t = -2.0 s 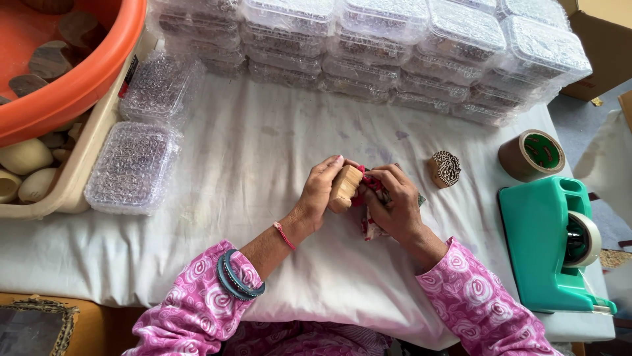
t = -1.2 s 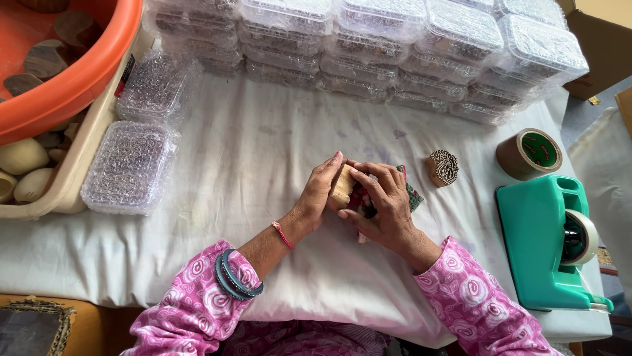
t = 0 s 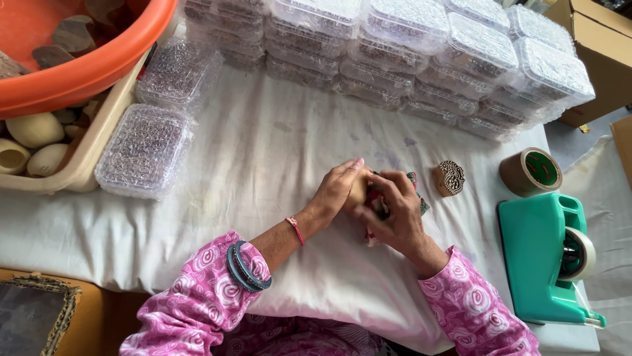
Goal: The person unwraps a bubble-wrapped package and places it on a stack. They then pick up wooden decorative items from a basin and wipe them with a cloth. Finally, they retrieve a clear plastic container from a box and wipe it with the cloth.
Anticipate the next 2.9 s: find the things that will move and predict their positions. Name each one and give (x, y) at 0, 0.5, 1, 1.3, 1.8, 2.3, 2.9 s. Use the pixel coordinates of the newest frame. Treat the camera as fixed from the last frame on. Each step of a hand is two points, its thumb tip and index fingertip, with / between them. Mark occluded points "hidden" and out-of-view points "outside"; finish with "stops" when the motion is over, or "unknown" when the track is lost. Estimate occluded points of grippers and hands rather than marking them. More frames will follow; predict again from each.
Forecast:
carved wooden printing block: (357, 189) (343, 160) (348, 181) (349, 177) (366, 184) (430, 166) (424, 167)
red and green patterned cloth: (381, 205) (369, 204) (366, 195) (355, 213) (371, 234) (397, 221) (394, 224)
left hand: (360, 160)/(368, 173) (340, 154)/(338, 129) (343, 154)/(365, 166) (327, 145)/(354, 159) (343, 151)/(374, 157) (399, 242)/(398, 183) (394, 236)/(392, 200)
right hand: (359, 209)/(369, 176) (372, 218)/(374, 167) (362, 209)/(372, 182) (349, 235)/(359, 212) (352, 212)/(372, 158) (418, 186)/(423, 142) (421, 186)/(424, 146)

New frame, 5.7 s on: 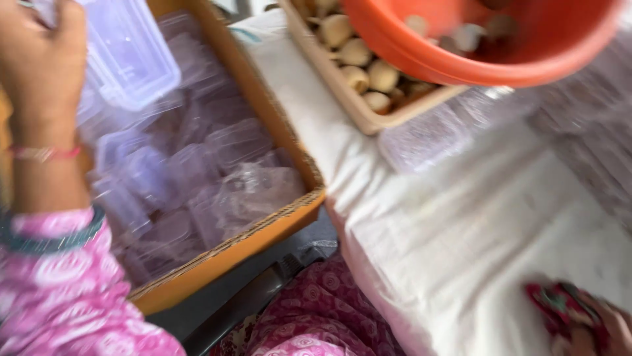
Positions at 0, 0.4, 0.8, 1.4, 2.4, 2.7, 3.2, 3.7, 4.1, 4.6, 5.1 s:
red and green patterned cloth: (563, 310) (591, 328) outside outside (603, 329) outside (624, 344) outside outside outside outside
clear plastic container: (120, 47) (535, 236) (571, 285) (561, 286) (555, 286) (550, 294) (573, 277) (619, 321) (620, 328) (601, 285) (610, 284)
left hand: (66, 23)/(52, 30) (562, 196)/(569, 181) (596, 253)/(594, 247) (586, 251)/(594, 253) (584, 253)/(591, 257) (585, 255)/(591, 263) (573, 233)/(583, 238) (581, 279)/(602, 274) (596, 305)/(608, 283) (578, 262)/(571, 254) (586, 273)/(574, 257)
right hand: (592, 321)/(593, 301) (580, 320)/(602, 317) outside (597, 289)/(613, 277) (547, 312)/(550, 296) (594, 288)/(606, 268) (567, 335)/(593, 330) outside outside (599, 345)/(631, 343) (610, 339)/outside

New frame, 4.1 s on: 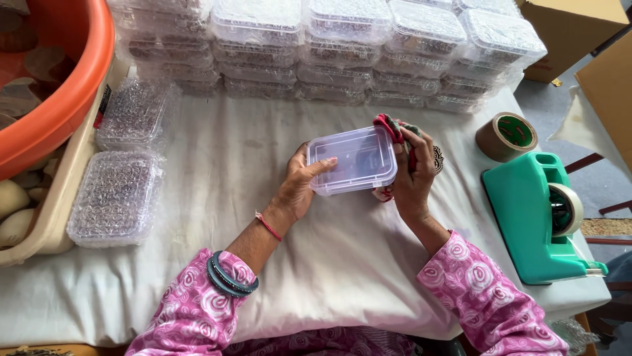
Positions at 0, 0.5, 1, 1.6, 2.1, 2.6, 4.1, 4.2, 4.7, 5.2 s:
red and green patterned cloth: (397, 143) (361, 161) (355, 157) (347, 172) (354, 181) (358, 161) (382, 165) (381, 161) (347, 180) (341, 208)
clear plastic container: (352, 160) (328, 143) (329, 139) (329, 142) (349, 153) (362, 147) (345, 188) (342, 178) (312, 153) (305, 151)
left hand: (332, 164)/(326, 140) (305, 146)/(302, 143) (313, 149)/(304, 143) (321, 151)/(298, 131) (339, 173)/(324, 126) (348, 179)/(328, 130) (348, 169)/(342, 153) (339, 160)/(332, 142) (291, 143)/(285, 137) (285, 130)/(279, 115)
right hand: (399, 144)/(400, 128) (358, 180)/(361, 164) (354, 174)/(352, 155) (358, 185)/(350, 169) (363, 190)/(360, 171) (339, 185)/(336, 173) (376, 158)/(383, 137) (381, 153)/(391, 133) (345, 195)/(344, 172) (349, 226)/(336, 207)

